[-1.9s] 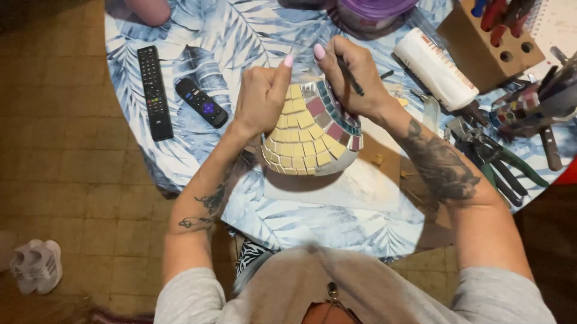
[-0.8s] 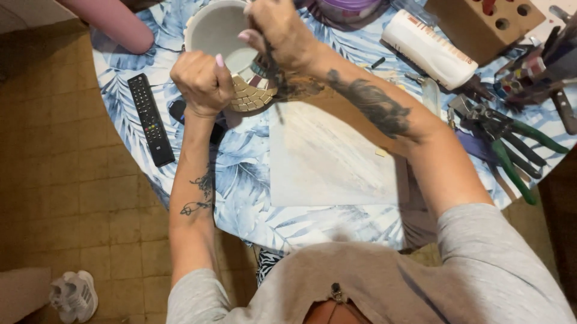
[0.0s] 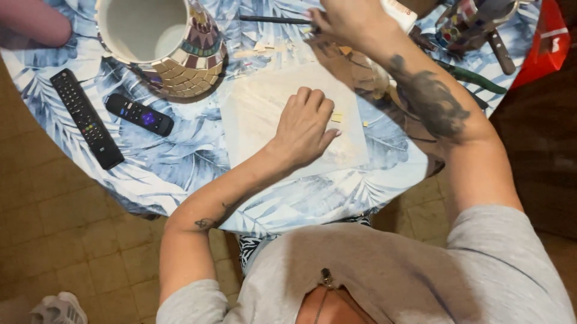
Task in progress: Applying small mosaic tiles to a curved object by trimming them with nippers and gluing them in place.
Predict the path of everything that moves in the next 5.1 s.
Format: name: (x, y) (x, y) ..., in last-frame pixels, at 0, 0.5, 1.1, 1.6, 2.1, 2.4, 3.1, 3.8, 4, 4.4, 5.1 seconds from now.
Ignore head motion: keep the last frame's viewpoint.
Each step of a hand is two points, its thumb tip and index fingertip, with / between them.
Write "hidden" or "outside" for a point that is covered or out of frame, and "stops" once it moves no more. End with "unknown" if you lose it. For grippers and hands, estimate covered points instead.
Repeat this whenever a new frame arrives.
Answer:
small yellow tile: (337, 118) (340, 118) (295, 150) (282, 159) (275, 161) (275, 160) (271, 158) (271, 158) (272, 159) (272, 158) (276, 162)
clear-handled glass cutter: (375, 59) (375, 59) (375, 59) (370, 67) (315, 154) (306, 156) (301, 154) stops
purple-handled glass cutter: (418, 95) (418, 95) (404, 97) (409, 99) (415, 101) stops
left hand: (340, 132)/(325, 111) (344, 125)/(331, 110) (301, 155)/(285, 146) (289, 163)/(271, 154) (284, 177)/(266, 150) (295, 199)/(267, 157) (298, 203)/(264, 153) (298, 203)/(264, 154) (298, 204)/(265, 154) (298, 205)/(266, 155) (297, 210)/(270, 157)
right hand: (311, 11)/(327, 7) (435, 59)/(444, 53) (411, 102)/(416, 89) (368, 70)/(382, 59) (317, 162)/(315, 145) (307, 167)/(309, 153) (300, 166)/(308, 156) stops

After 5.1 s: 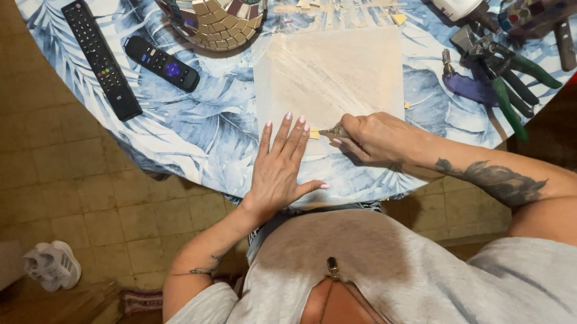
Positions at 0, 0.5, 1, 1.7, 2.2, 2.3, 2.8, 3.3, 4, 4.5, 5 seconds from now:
small yellow tile: (314, 134) (313, 133) (314, 134) (313, 134) (312, 135) (313, 136) (315, 136) (315, 136) (321, 132) (317, 127) (324, 124)
clear-handled glass cutter: (340, 132) (338, 130) (336, 131) (332, 132) (329, 132) (329, 133) (343, 127) (351, 129) (429, 86) stops
green-handled tile nippers: (505, 67) (505, 67) (505, 67) (505, 67) (505, 67) (505, 67) (505, 67) (505, 67) (505, 67) (524, 57) (525, 63)
left hand: (330, 187)/(307, 128) (329, 188)/(307, 128) (330, 187)/(308, 129) (330, 188)/(308, 128) (328, 187)/(308, 129) (328, 186)/(308, 129) (323, 170)/(304, 128) (324, 164)/(305, 128) (322, 135)/(315, 129) (317, 129)/(315, 116) (329, 129)/(331, 119)
right hand: (340, 140)/(349, 134) (336, 143)/(345, 134) (335, 144)/(345, 136) (328, 145)/(341, 136) (325, 145)/(339, 136) (326, 147)/(339, 135) (360, 135)/(365, 115) (369, 129)/(376, 115) (484, 64)/(504, 62) (526, 74)/(536, 62) (511, 69)/(526, 84)

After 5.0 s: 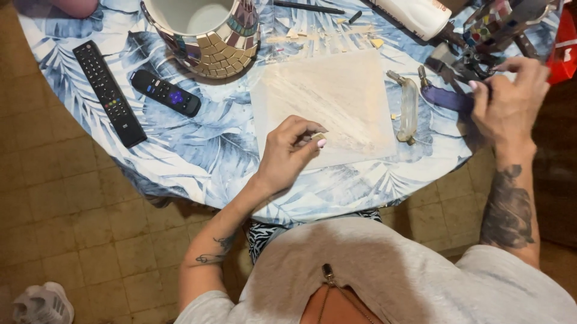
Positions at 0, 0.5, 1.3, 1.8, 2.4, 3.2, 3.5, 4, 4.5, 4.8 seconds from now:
small yellow tile: (318, 136) (383, 133) (323, 109) (317, 116) (320, 121) (320, 121) (318, 122) (315, 121) (320, 124) (321, 125)
black-handled running pliers: (462, 77) (543, 93) (388, 104) (365, 106) (367, 114) (369, 118) (368, 121) stops
left hand: (323, 140)/(324, 131) (387, 141)/(391, 126) (327, 118)/(324, 101) (316, 121)/(313, 113) (315, 126)/(313, 120) (316, 128)/(316, 122) (315, 130)/(314, 123) (312, 127)/(312, 121) (316, 130)/(315, 124) (317, 131)/(316, 124)
right hand: (479, 78)/(494, 90) (509, 124)/(495, 125) (405, 129)/(406, 138) (393, 127)/(385, 134) (393, 129)/(388, 137) (393, 131)/(396, 139) (392, 135)/(406, 139) (387, 138)/(399, 138) (389, 140)/(388, 136) (393, 139)/(387, 136)

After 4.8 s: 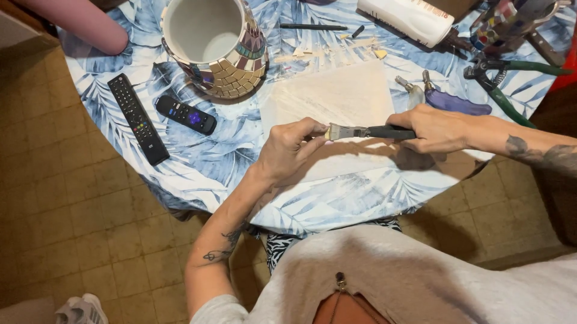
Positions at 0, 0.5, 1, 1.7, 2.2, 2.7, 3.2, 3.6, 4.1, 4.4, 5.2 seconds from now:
small yellow tile: (327, 133) (325, 135) (337, 133) (340, 131) (328, 133) (327, 132) (334, 132) (334, 127) (335, 126) (336, 122) (325, 125)
clear-handled glass cutter: (416, 95) (416, 95) (416, 95) (416, 95) (416, 95) (431, 101) (446, 106) (442, 108) stops
black-handled running pliers: (374, 131) (373, 132) (444, 111) (482, 89) stops
left hand: (323, 139)/(322, 133) (322, 139)/(321, 134) (332, 140)/(328, 132) (336, 138)/(333, 128) (328, 140)/(317, 119) (327, 138)/(315, 116) (335, 141)/(323, 112) (331, 130)/(322, 120) (319, 117)/(334, 136) (326, 122)/(335, 133) (313, 118)/(324, 131)
right hand: (403, 144)/(398, 142) (400, 142)/(394, 128) (459, 131)/(455, 124) (352, 122)/(348, 123) (330, 121)/(332, 127) (362, 68)/(368, 55) (403, 115)/(400, 113) (340, 123)/(341, 127) (343, 122)/(343, 130) (340, 119)/(341, 127) (332, 124)/(328, 131)

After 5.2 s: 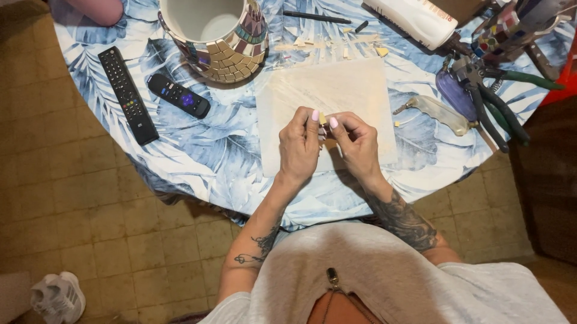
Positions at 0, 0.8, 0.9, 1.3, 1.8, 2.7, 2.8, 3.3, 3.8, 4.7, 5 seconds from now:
green-handled tile nippers: (505, 82) (505, 82) (505, 82) (505, 82) (505, 82) (505, 82) (505, 82) (505, 82) (503, 80) (520, 96) (434, 133)
left hand: (311, 110)/(321, 124) (312, 115)/(322, 126) (317, 116)/(326, 128) (327, 122)/(336, 125) (324, 122)/(334, 123) (327, 119)/(331, 124) (327, 119)/(333, 125) (336, 125)/(336, 135) (340, 126)/(341, 135) (351, 129)/(346, 145) (326, 113)/(330, 130)
right hand: (329, 119)/(325, 125) (323, 127)/(325, 121) (327, 124)/(328, 119) (344, 115)/(336, 113) (345, 115)/(333, 111) (332, 123)/(332, 121) (333, 123)/(332, 121) (511, 76)/(512, 73) (487, 100)/(491, 103) (533, 123)/(526, 121) (431, 153)/(433, 131)

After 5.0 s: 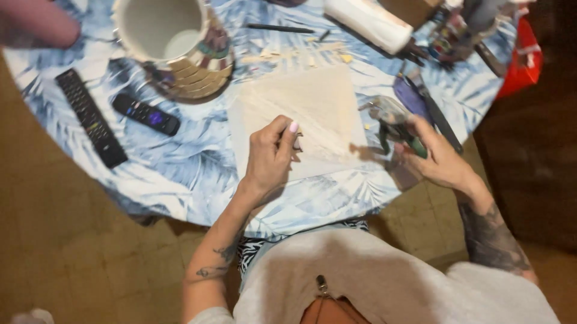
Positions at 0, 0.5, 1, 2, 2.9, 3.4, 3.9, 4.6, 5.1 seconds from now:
small yellow tile: hidden (264, 69) (269, 57) (273, 62) (273, 60) (273, 61) (274, 61) (277, 73) (277, 78)
green-handled tile nippers: (398, 135) (300, 71) (291, 46) (297, 51) (296, 49) (297, 51) (298, 53) (293, 58) (289, 56)
left hand: (294, 124)/(300, 140) (259, 71)/(266, 85) (264, 57)/(265, 76) (265, 60)/(270, 79) (265, 60)/(271, 79) (266, 61)/(272, 78) (268, 61)/(271, 77) (269, 70)/(274, 87) (271, 74)/(276, 90)
right hand: (400, 153)/(400, 132) (348, 91)/(335, 76) (332, 71)/(320, 61) (330, 78)/(324, 70) (334, 75)/(327, 72) (331, 77)/(326, 70) (327, 78)/(325, 72) (333, 85)/(325, 76) (331, 87)/(327, 83)

